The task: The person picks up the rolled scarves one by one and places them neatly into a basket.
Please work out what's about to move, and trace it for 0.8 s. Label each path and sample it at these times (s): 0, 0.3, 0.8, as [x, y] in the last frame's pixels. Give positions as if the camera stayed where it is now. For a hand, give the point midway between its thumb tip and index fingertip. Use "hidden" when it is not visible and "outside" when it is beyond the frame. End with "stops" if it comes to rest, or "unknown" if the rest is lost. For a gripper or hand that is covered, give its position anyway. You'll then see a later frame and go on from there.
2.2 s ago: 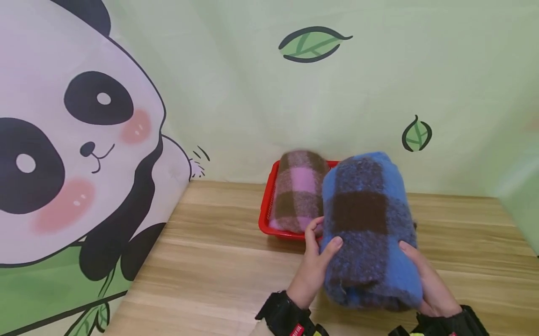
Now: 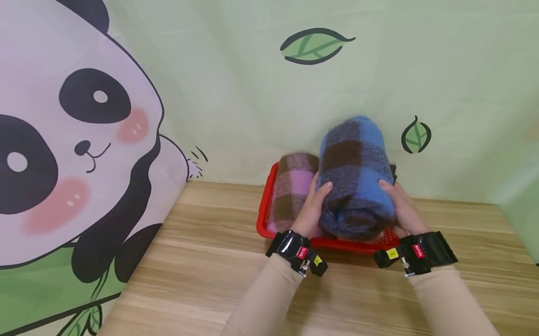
blue and brown plaid rolled scarf: [355, 177] [346, 187] hidden
right hand: [368, 174] [358, 180] unknown

